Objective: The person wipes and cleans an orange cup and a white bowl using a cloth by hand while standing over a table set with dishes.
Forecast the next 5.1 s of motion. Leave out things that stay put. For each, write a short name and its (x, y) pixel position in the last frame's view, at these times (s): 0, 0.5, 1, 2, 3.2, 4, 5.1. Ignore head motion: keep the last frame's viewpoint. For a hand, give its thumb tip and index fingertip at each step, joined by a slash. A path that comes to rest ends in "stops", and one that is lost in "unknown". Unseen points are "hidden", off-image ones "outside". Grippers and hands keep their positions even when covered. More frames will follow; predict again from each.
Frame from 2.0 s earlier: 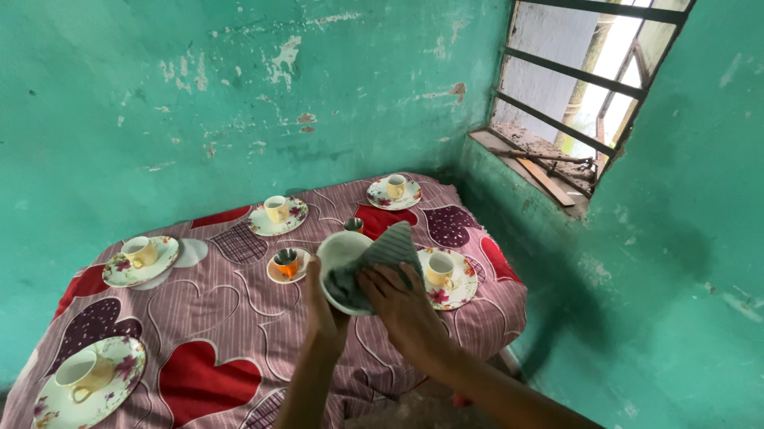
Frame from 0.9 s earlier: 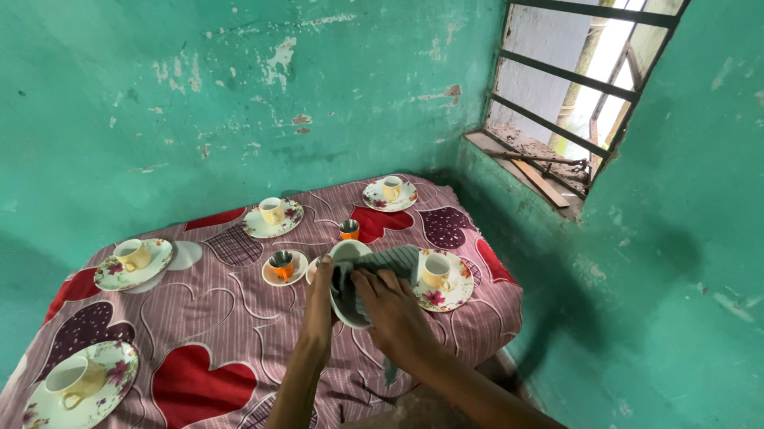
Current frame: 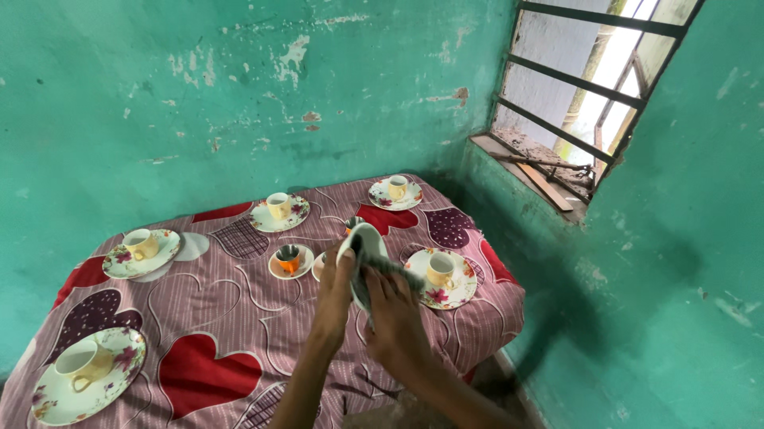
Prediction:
white bowl with green leaf print: (363, 259) (375, 258) (380, 245) (323, 302) (334, 272) (321, 247) (316, 238)
grey-green ribbed cloth: (380, 276) (366, 286) (378, 294) (350, 320) (366, 301) (354, 291) (348, 267)
left hand: (344, 256)/(350, 245) (333, 237)/(360, 245) (351, 237)/(384, 240) (287, 292)/(314, 292) (307, 278)/(306, 275) (316, 259)/(311, 264) (333, 276)/(328, 270)
right hand: (370, 325)/(369, 269) (378, 314)/(373, 284) (387, 292)/(383, 256) (379, 331)/(357, 311) (370, 278)/(381, 281) (355, 275)/(360, 274) (356, 275)/(358, 259)

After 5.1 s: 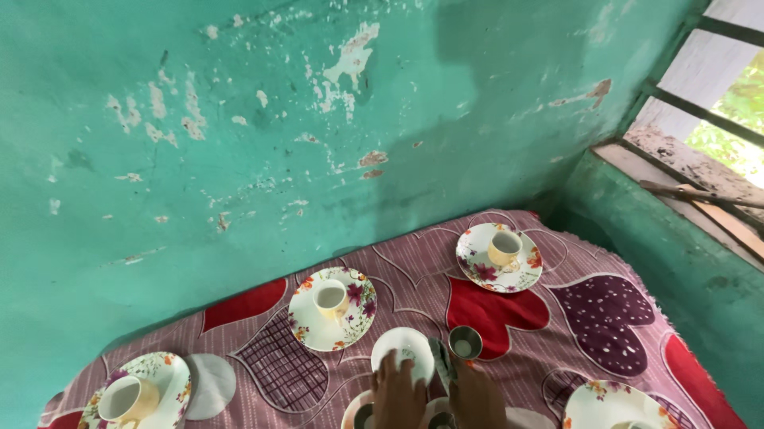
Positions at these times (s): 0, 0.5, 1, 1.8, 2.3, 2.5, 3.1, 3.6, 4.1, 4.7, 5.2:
grey-green ribbed cloth: (443, 369) hidden hidden hidden hidden hidden outside outside outside outside outside
orange cup with steel interior: (464, 343) (464, 343) (464, 343) (464, 343) (465, 351) (466, 354) (467, 363) (447, 396) (429, 425) (438, 426) (447, 428)
left hand: (420, 381)/(408, 365) (451, 420)/(439, 389) outside/(434, 397) (462, 410)/(450, 360) (464, 360)/(460, 319) (455, 371)/(456, 328) (446, 377)/(459, 348) (442, 408)/(439, 392) (415, 417)/(409, 406) (426, 397)/(426, 377) outside
right hand: (455, 381)/(453, 349) outside/(433, 388) outside/(425, 403) (460, 412)/(455, 362) (465, 365)/(465, 319) (460, 373)/(460, 328) (460, 381)/(467, 337) (492, 406)/(499, 382) outside outside (496, 377)/(486, 349)

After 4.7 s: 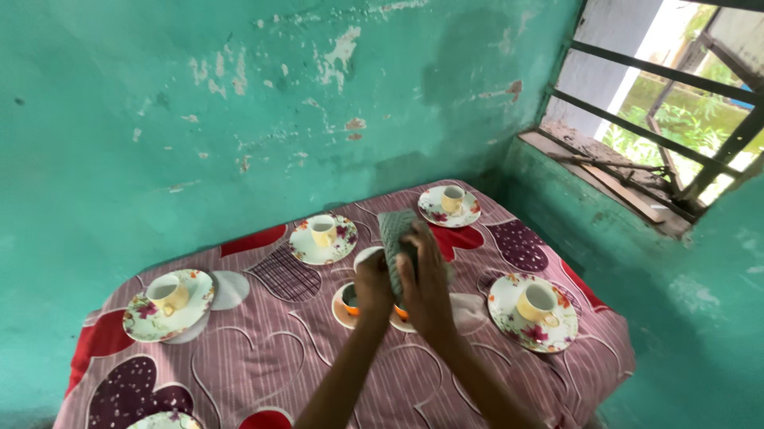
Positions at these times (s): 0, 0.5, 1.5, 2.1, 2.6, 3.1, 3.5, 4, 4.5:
grey-green ribbed cloth: (398, 244) (424, 262) (377, 212) (412, 251) (388, 195) (377, 94) (377, 180) (363, 197) (374, 175)
orange cup with steel interior: (402, 274) (407, 267) hidden (396, 245) (384, 222) (365, 181) (348, 144) (336, 162) (331, 174)
left hand: (394, 259)/(394, 251) (406, 274)/(408, 275) (380, 249)/(376, 241) (392, 256)/(386, 244) (389, 228)/(385, 217) (373, 135)/(362, 118) (353, 141)/(343, 141) (340, 160)/(331, 165) (340, 174)/(331, 180)
right hand: (402, 254)/(407, 236) (437, 241)/(432, 236) (380, 247)/(377, 222) (427, 222)/(404, 220) (402, 217)/(389, 205) (377, 135)/(365, 108) (385, 124)/(363, 117) (361, 149)/(358, 137) (322, 179)/(314, 140)

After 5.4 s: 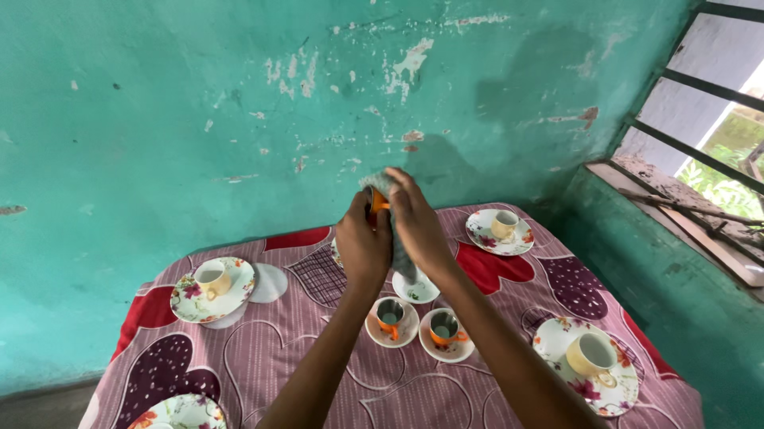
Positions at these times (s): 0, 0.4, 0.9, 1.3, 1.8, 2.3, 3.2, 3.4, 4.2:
grey-green ribbed cloth: (394, 226) (368, 188) (417, 234) (386, 238) (390, 236) (394, 257) (380, 243) (411, 275) (374, 246)
orange cup with steel interior: (377, 205) (366, 208) (365, 212) (365, 215) (371, 227) (378, 240) (364, 234) (389, 242) hidden
left hand: (382, 208)/(374, 202) (371, 209)/(367, 205) (372, 217)/(368, 215) (364, 225)/(362, 219) (370, 235)/(365, 221) (375, 246)/(378, 229) (366, 241)/(372, 228) (380, 246)/(386, 231) (366, 250)/(375, 244)
right hand: (395, 185)/(388, 166) (375, 200)/(371, 168) (350, 223)/(335, 195) (390, 201)/(385, 205) (395, 211)/(392, 208) (385, 220)/(386, 215) (378, 222)/(378, 206) (394, 231)/(380, 229) (358, 241)/(377, 209)

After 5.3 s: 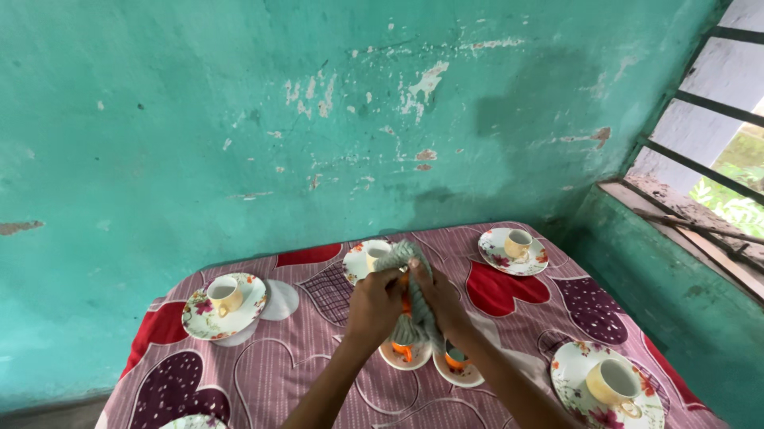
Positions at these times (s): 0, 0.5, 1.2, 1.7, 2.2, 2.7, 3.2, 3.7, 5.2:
grey-green ribbed cloth: (412, 286) (427, 321) (402, 290) (383, 272) (407, 302) (393, 294) (383, 290) (411, 300) (397, 278)
orange cup with steel interior: (405, 296) (404, 285) (385, 272) (387, 282) (388, 292) (376, 304) (371, 308) (382, 278) (371, 292)
left hand: (399, 281)/(405, 275) (384, 286)/(390, 271) (376, 273)/(379, 259) (371, 282)/(380, 275) (380, 296)/(391, 290) (375, 288)/(382, 290) (365, 287)/(378, 288) (380, 277)/(367, 276) (389, 305)/(362, 275)
right hand: (415, 260)/(402, 272) (417, 263)/(383, 286) (379, 299)/(399, 259) (386, 305)/(392, 257) (388, 321)/(396, 271) (379, 329)/(392, 278) (378, 320)/(387, 284) (416, 264)/(409, 270) (399, 300)/(400, 256)

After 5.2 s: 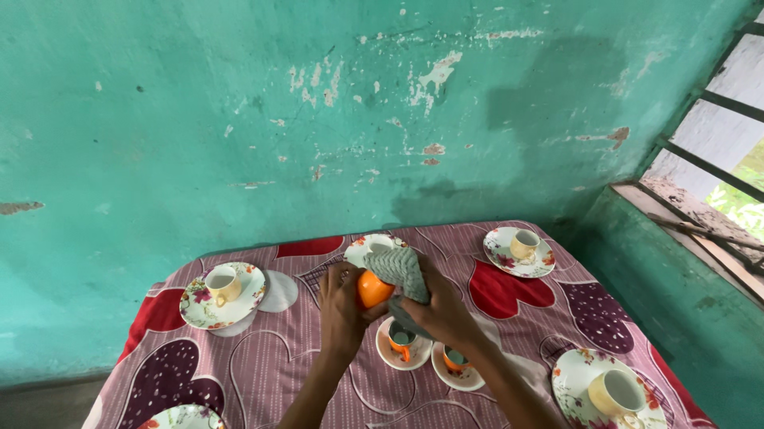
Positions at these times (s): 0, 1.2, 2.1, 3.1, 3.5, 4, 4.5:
grey-green ribbed cloth: (401, 276) (405, 284) (428, 326) (408, 283) (431, 266) (392, 306) (399, 285)
orange cup with steel interior: (374, 288) (376, 301) (371, 263) (376, 281) (382, 278) (371, 264) (367, 286)
left hand: (391, 303)/(365, 271) (394, 314)/(367, 286) (377, 265)/(365, 262) (368, 252)/(375, 277) (374, 249)/(379, 276) (359, 247)/(373, 260) (366, 255)/(385, 286)
right hand: (402, 300)/(405, 254) (419, 301)/(412, 292) (435, 290)/(442, 286) (382, 321)/(383, 300) (398, 315)/(393, 295) (392, 251)/(381, 253) (368, 333)/(376, 303)

